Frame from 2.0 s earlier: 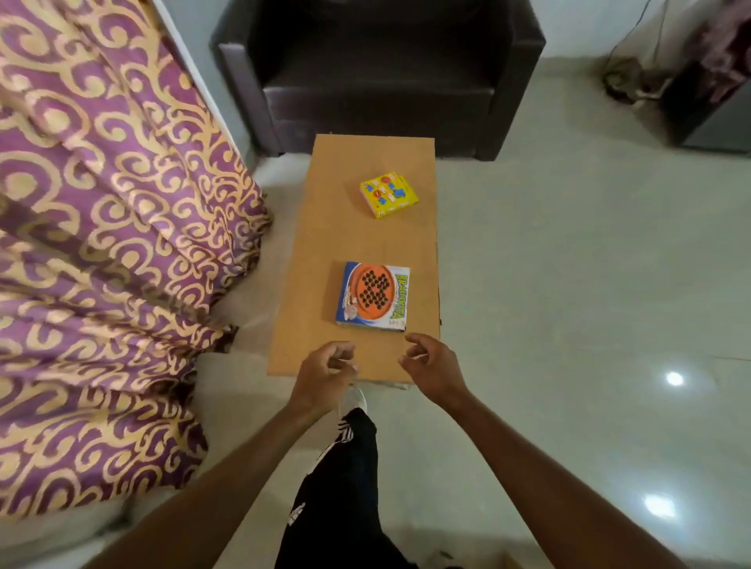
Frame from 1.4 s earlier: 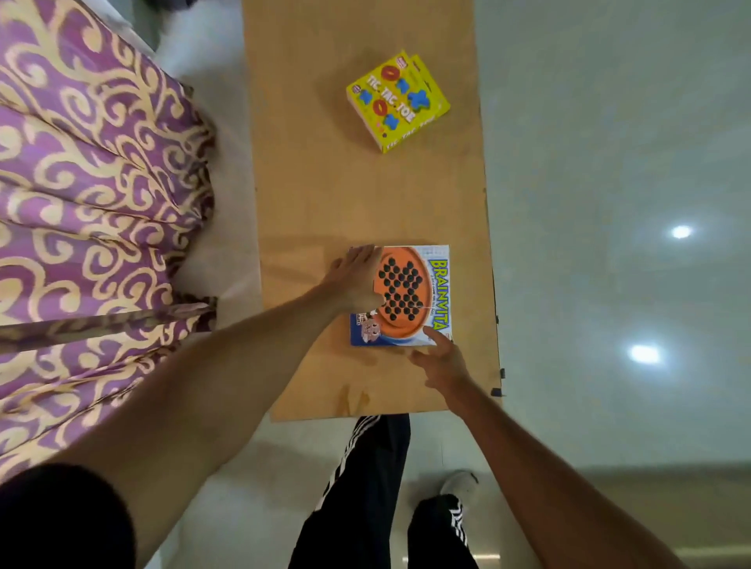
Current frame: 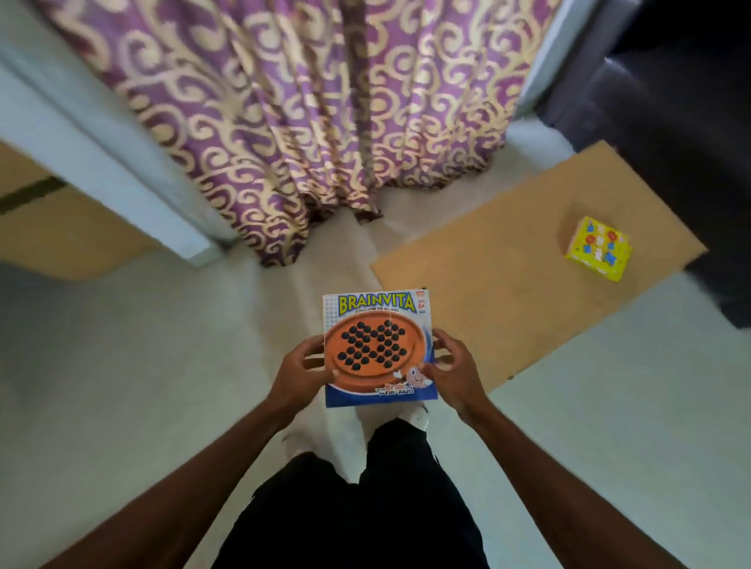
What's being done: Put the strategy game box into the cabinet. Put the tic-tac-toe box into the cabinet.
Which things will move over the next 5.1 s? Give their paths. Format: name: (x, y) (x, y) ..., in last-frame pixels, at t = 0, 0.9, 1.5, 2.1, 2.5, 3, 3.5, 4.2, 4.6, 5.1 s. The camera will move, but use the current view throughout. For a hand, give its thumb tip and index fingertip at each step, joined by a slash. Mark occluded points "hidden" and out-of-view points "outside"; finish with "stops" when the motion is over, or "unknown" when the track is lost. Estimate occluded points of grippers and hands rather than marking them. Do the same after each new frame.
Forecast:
Brainvita game box: (378, 347) outside outside outside outside outside outside outside outside outside
left hand: (343, 373)/(337, 342) outside outside outside outside outside outside outside outside outside
right hand: (416, 365)/(432, 334) outside outside outside outside outside outside outside outside outside

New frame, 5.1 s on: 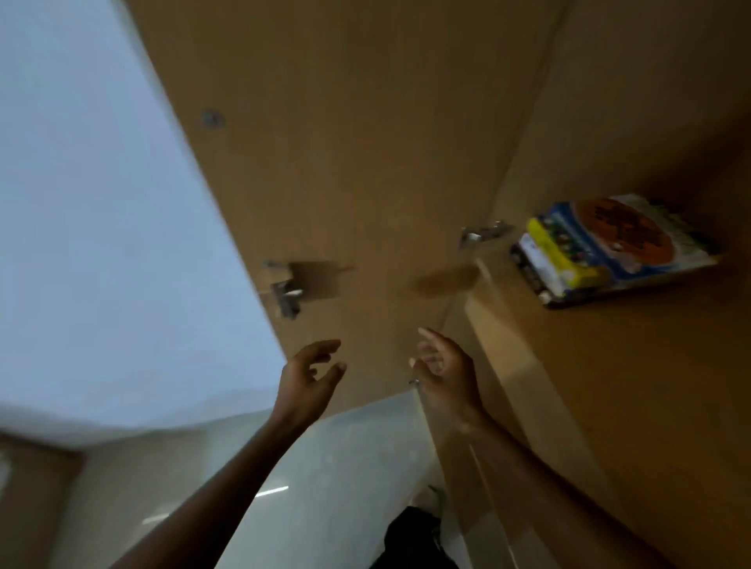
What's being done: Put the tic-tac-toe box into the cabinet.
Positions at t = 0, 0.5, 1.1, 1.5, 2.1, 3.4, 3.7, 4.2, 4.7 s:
left hand: (343, 363)/(341, 344) outside unknown
right hand: (413, 359)/(420, 329) outside unknown

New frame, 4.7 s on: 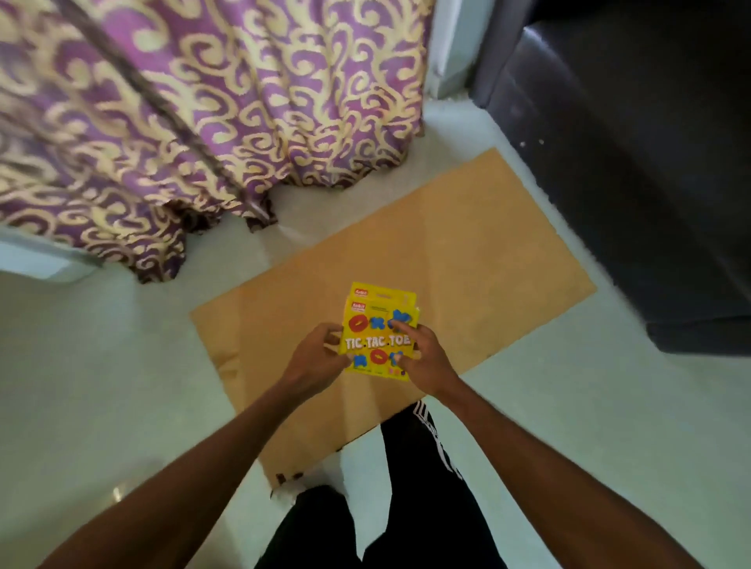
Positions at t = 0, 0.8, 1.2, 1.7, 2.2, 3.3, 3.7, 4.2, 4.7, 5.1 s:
yellow tic-tac-toe box: (380, 332) outside outside outside outside outside outside outside outside outside
left hand: (350, 359)/(343, 334) outside outside outside outside outside outside outside outside outside
right hand: (398, 360)/(392, 325) outside outside outside outside outside outside outside outside outside

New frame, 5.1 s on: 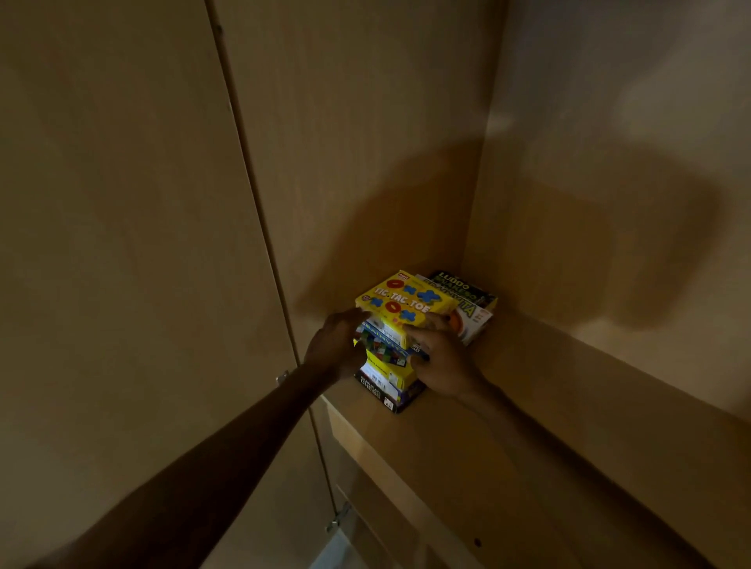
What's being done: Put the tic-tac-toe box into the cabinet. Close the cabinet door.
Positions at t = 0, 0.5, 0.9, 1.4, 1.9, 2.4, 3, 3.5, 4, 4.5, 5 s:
left hand: (362, 341)/(370, 309) (362, 452)/(363, 427) outside unknown
right hand: (412, 354)/(406, 323) (442, 472)/(452, 440) outside unknown

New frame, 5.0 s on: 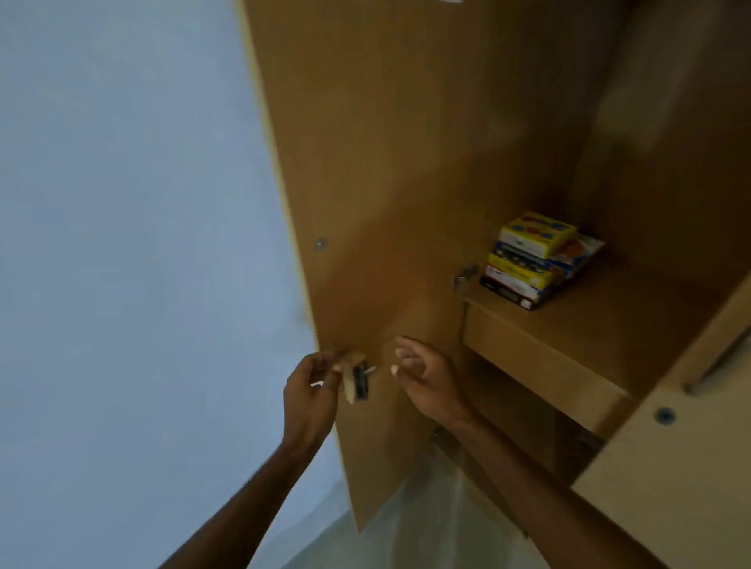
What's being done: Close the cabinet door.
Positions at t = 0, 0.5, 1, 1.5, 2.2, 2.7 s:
wooden cabinet door with inner latch: (375, 235) (396, 231) (487, 251) (548, 235) (583, 209) (597, 217)
left hand: (336, 366)/(337, 355) (330, 321)/(327, 308) (462, 346)/(474, 335) (601, 343)/(606, 339) (678, 306)/(679, 304) (654, 318)/(657, 313)
right hand: (394, 369)/(396, 340) (382, 351)/(387, 322) (483, 394)/(511, 364) (628, 379)/(702, 352) (705, 329)/outside (691, 340)/outside

